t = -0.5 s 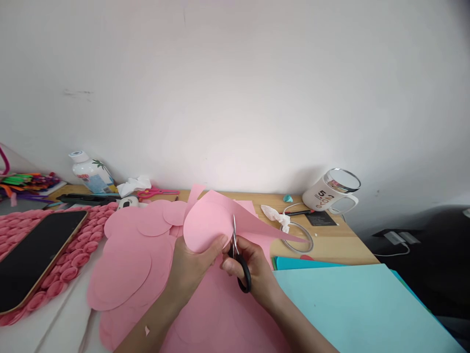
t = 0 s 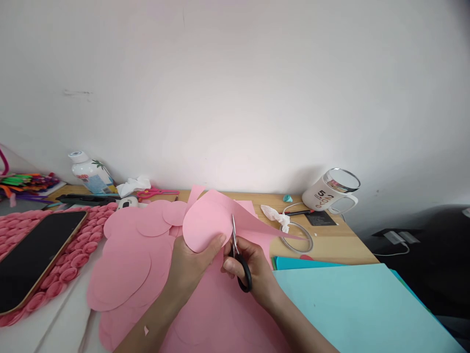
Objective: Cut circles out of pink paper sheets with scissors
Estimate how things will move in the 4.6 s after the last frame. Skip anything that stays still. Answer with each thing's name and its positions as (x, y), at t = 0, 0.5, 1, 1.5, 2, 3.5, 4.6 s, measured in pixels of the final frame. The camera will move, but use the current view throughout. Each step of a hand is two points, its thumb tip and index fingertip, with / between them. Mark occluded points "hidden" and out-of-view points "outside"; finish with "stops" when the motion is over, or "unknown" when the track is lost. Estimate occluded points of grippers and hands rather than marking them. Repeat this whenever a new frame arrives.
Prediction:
left hand: (222, 237)/(213, 248) (221, 236)/(207, 256) (227, 239)/(213, 262) (229, 240)/(216, 257) (225, 239)/(215, 255) (225, 239)/(216, 245) (225, 238)/(214, 260)

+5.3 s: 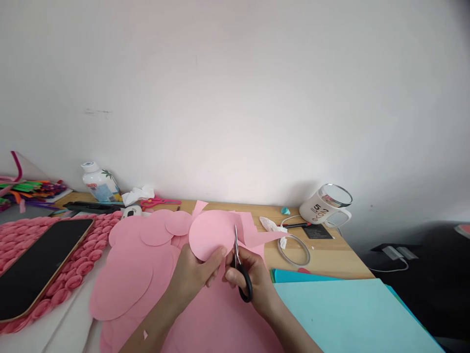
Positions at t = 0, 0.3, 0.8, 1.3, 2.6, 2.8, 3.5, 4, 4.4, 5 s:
left hand: (225, 248)/(213, 276) (226, 248)/(214, 278) (227, 250)/(218, 274) (225, 250)/(213, 277) (227, 251)/(215, 274) (225, 252)/(214, 274) (228, 257)/(223, 252) (225, 256)/(221, 257) (224, 252)/(211, 268) (223, 250)/(212, 268)
right hand: (224, 273)/(232, 275) (225, 275)/(232, 270) (224, 274)/(233, 269) (222, 271)/(230, 272) (224, 270)/(231, 272) (225, 268)/(232, 273) (223, 271)/(231, 265) (223, 270)/(231, 267) (223, 267)/(231, 267) (221, 272)/(227, 261)

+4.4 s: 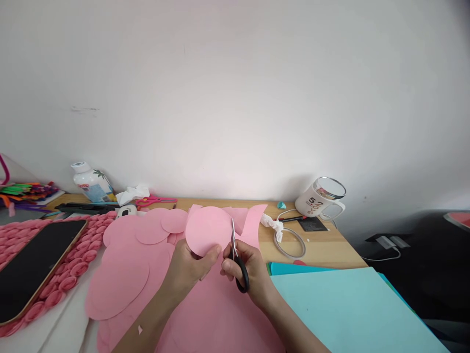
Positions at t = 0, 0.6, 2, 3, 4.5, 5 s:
black-handled scissors: (236, 256) (234, 257) (235, 256) (235, 255) (268, 233) (265, 235)
pink paper circle: (209, 231) (207, 230) (210, 231) (209, 227) (171, 221) (171, 221)
pink paper sheet with round hole: (218, 299) (218, 299) (218, 299) (218, 299) (220, 276) (220, 275)
left hand: (219, 248)/(206, 263) (218, 245)/(207, 264) (219, 245)/(207, 268) (216, 243)/(205, 269) (176, 225)/(178, 225) (184, 231)/(185, 228)
right hand: (218, 262)/(226, 262) (216, 267)/(222, 256) (217, 264)/(225, 259) (219, 259)/(225, 264) (254, 225)/(260, 222) (249, 228)/(256, 225)

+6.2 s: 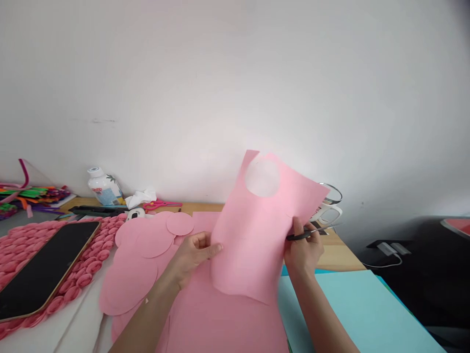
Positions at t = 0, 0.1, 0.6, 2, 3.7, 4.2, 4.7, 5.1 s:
black-handled scissors: (306, 233) (307, 232) (293, 227) (234, 264) (236, 268) (239, 264) stops
pink paper sheet with round hole: (257, 228) (259, 231) (234, 188) (211, 217) (210, 215) (212, 216) stops
left hand: (226, 246)/(223, 241) (231, 258)/(232, 249) (218, 230)/(218, 227) (218, 233)/(213, 225) (229, 243)/(221, 250) unknown
right hand: (299, 217)/(301, 222) (299, 218)/(302, 221) (279, 219)/(288, 208) (220, 276)/(223, 267) (219, 266)/(224, 259) (221, 264)/(226, 258) (223, 268)/(227, 254) (224, 266)/(224, 249)

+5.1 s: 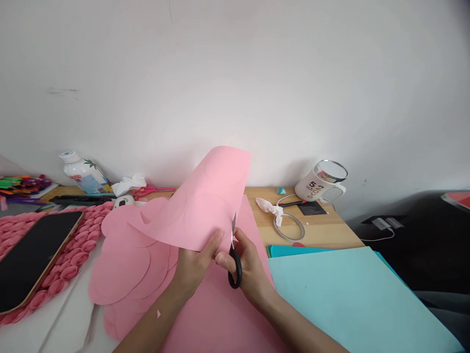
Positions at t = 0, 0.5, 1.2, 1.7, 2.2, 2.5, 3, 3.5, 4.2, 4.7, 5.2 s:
pink paper sheet with round hole: (205, 200) (205, 199) (206, 200) (205, 201) (205, 201) (204, 200) (204, 200) (208, 206) (207, 207) stops
left hand: (222, 233)/(215, 219) (222, 232)/(216, 242) (222, 231)/(216, 223) (220, 231)/(217, 233) (219, 230)/(217, 234) (220, 230)/(221, 239) (212, 225)/(211, 223) (216, 228)/(214, 216) (213, 229)/(217, 230) (210, 228)/(213, 221) (207, 228)/(208, 214)
right hand: (214, 256)/(216, 237) (213, 253)/(218, 243) (214, 253)/(223, 239) (213, 252)/(223, 242) (212, 251)/(223, 243) (213, 252)/(222, 246) (212, 251)/(223, 247) (214, 255)/(222, 234) (212, 253)/(221, 245) stops

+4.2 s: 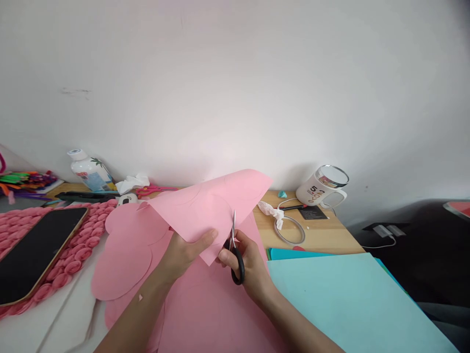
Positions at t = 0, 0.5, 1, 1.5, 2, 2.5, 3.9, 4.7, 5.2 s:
black-handled scissors: (234, 248) (233, 250) (233, 251) (233, 251) (233, 251) (233, 251) (230, 264) (224, 264) (229, 257)
pink paper sheet with round hole: (209, 207) (209, 209) (209, 210) (212, 214) (212, 215) (212, 217) (222, 219) (246, 190) hidden
left hand: (215, 229)/(219, 230) (212, 228)/(215, 221) (209, 227)/(210, 215) (212, 234)/(213, 219) (209, 234)/(210, 211) (209, 236)/(211, 217) (216, 230)/(227, 235) (215, 224)/(213, 233) unknown
right hand: (214, 252)/(222, 245) (214, 254)/(221, 248) (213, 257)/(221, 246) (213, 260)/(227, 248) (212, 258)/(222, 247) (213, 259)/(220, 246) (207, 264)/(218, 264) (208, 266)/(205, 258) (213, 257)/(212, 255)

